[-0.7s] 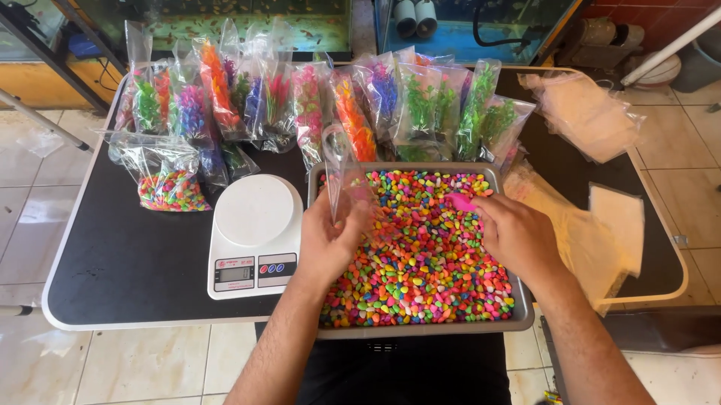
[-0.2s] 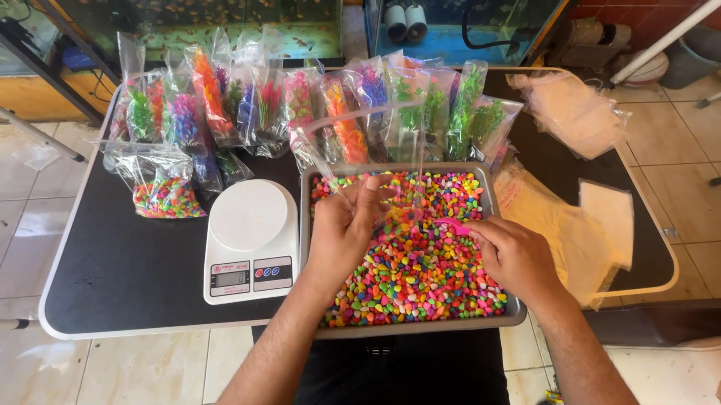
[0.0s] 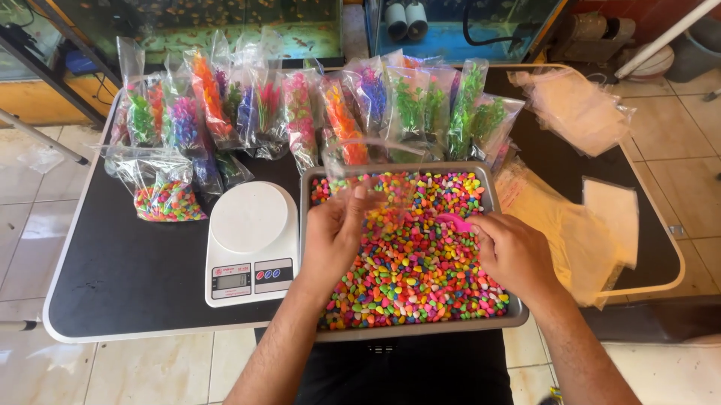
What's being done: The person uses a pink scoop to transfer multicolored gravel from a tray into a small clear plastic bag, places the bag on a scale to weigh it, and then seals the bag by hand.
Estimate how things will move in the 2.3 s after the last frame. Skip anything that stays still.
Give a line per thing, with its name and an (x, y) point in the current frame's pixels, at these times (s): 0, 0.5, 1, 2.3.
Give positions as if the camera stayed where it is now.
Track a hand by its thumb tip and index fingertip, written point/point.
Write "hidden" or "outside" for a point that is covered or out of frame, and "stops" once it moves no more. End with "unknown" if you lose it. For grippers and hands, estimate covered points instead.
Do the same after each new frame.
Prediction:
small clear plastic bag: (370, 182) (361, 189) (352, 188) (363, 191)
pink plastic scoop: (455, 223) (442, 249) (446, 247) (413, 148)
left hand: (362, 192)/(385, 197) (360, 184)/(362, 177) (350, 183)/(351, 189) (339, 197)/(349, 166)
right hand: (479, 233)/(468, 229) (451, 249)/(437, 248) (462, 239)/(446, 244) (412, 148)/(410, 152)

